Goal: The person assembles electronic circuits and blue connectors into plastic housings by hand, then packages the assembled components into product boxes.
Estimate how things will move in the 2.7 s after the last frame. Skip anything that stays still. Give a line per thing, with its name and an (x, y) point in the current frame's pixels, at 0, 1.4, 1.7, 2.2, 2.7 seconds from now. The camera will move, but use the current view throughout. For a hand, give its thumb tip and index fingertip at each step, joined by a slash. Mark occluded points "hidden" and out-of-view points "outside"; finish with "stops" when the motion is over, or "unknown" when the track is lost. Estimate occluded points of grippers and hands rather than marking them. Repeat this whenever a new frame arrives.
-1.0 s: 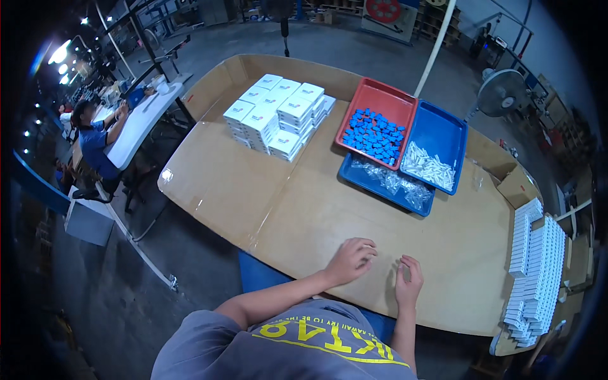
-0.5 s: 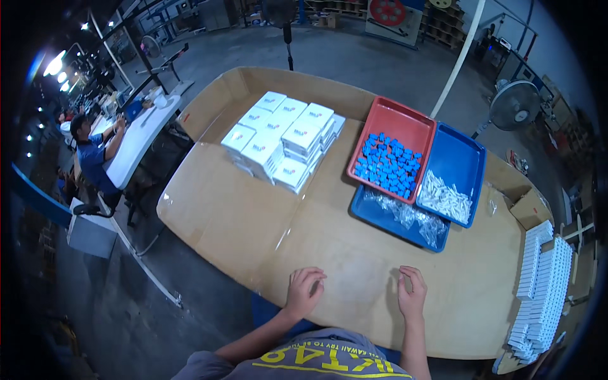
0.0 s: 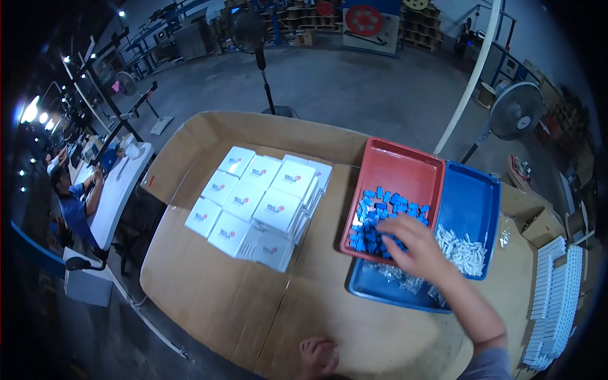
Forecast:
white square plastic housing with logo: hidden (285, 155) (320, 126) (400, 321) outside
left hand: (336, 356)/(332, 346) (331, 358)/(324, 350) (331, 350)/(325, 340) (336, 344)/(332, 336) (360, 378)/outside
right hand: (389, 237)/(385, 228) (286, 160)/(286, 141) (323, 137)/(328, 109) (406, 328)/(411, 308) outside/(398, 378)

